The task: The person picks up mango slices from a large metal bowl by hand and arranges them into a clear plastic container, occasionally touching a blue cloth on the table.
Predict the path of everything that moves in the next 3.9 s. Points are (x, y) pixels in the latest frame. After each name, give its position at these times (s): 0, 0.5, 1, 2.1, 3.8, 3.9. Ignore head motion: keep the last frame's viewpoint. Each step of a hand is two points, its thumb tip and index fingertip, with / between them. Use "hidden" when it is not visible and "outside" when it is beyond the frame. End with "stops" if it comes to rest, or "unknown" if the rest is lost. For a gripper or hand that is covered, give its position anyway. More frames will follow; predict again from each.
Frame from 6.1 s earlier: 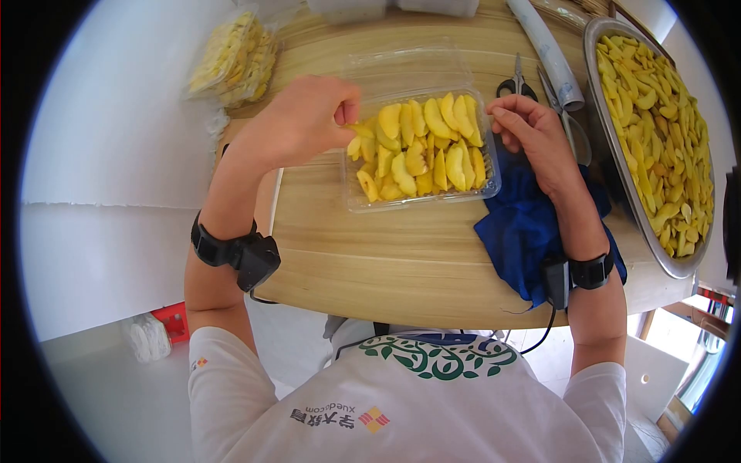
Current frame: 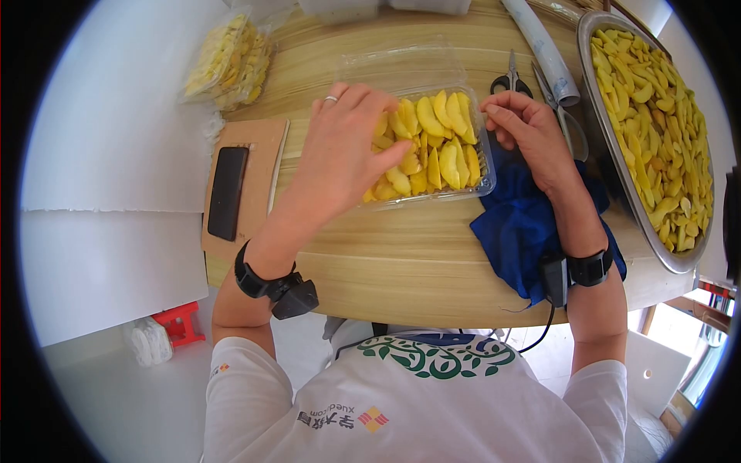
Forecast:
left hand: (407, 142)/(395, 110) (410, 140)/(394, 107) (410, 139)/(393, 105) (614, 128)/(611, 106) (368, 132)/(362, 123) (369, 133)/(362, 124)

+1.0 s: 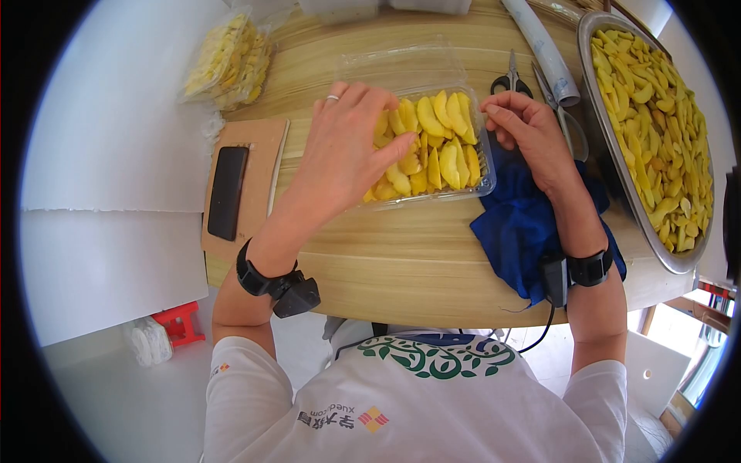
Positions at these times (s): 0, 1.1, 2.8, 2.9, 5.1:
broad yellow mango slice: (406, 116) hidden (391, 119) stops
narrow yellow mango slice: hidden hidden (373, 119) (372, 120) (367, 135)
left hand: (410, 139)/(393, 105) (615, 128)/(611, 106) (368, 132)/(362, 123) (369, 133)/(362, 123) (380, 139)/(375, 122)

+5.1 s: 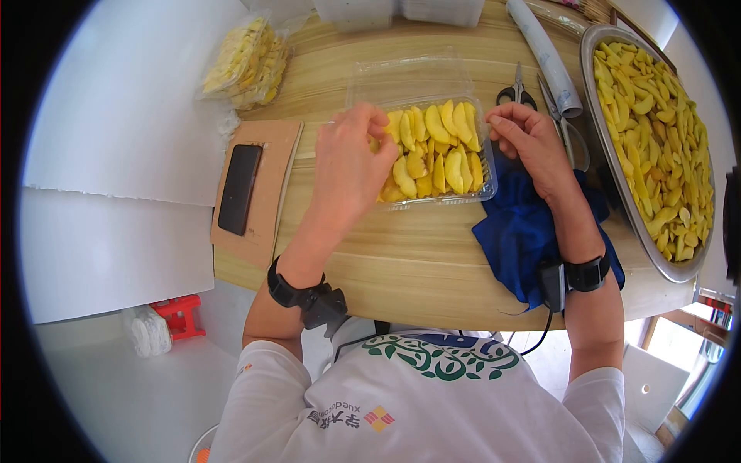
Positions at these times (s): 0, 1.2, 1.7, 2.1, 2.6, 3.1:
broad yellow mango slice: (394, 125) (395, 123) (393, 123) (393, 124) (412, 121) (394, 126)
narrow yellow mango slice: (377, 139) hidden hidden hidden hidden (379, 119)
left hand: (390, 143)/(386, 127) (395, 140)/(389, 116) (393, 142)/(389, 117) (393, 141)/(387, 115) (410, 142)/(396, 128) (389, 143)/(374, 129)

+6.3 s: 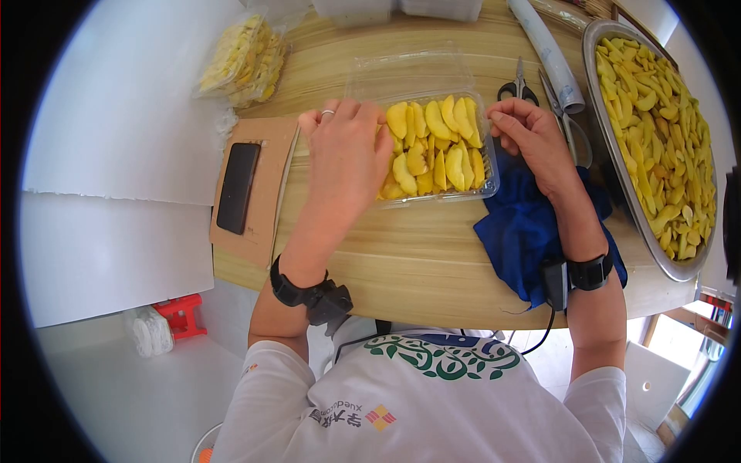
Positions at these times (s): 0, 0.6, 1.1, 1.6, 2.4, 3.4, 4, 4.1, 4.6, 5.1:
left hand: (386, 131)/(382, 126) (383, 134)/(380, 125) (409, 133)/(398, 111) (387, 137)/(383, 128) (398, 141)/(392, 124) (638, 157)/(639, 142) (642, 151)/(648, 146) (648, 166)/(654, 161) (654, 167)/(656, 157) (642, 134)/(644, 124)

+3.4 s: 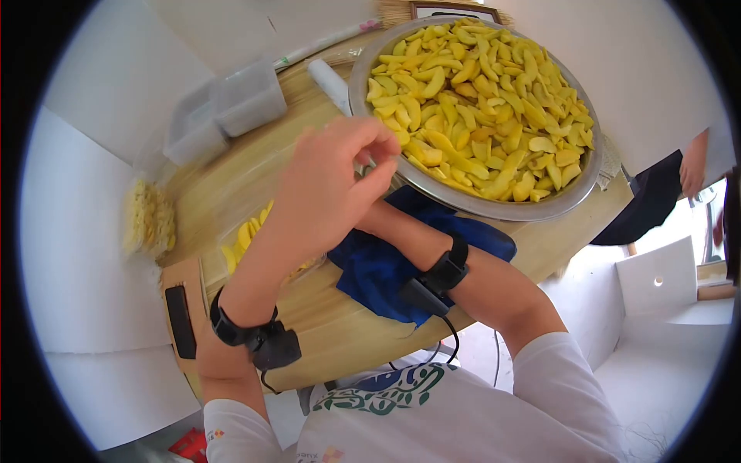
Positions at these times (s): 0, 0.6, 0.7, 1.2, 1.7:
left hand: (392, 167)/(389, 151) (436, 140)/(442, 130) (445, 149)/(453, 139) (446, 148)/(445, 137) (425, 126)/(429, 114)
right hand: (311, 174)/(314, 163) (310, 195)/(310, 198) (309, 194)/(307, 194) (308, 194)/(308, 195) (311, 196)/(310, 200)

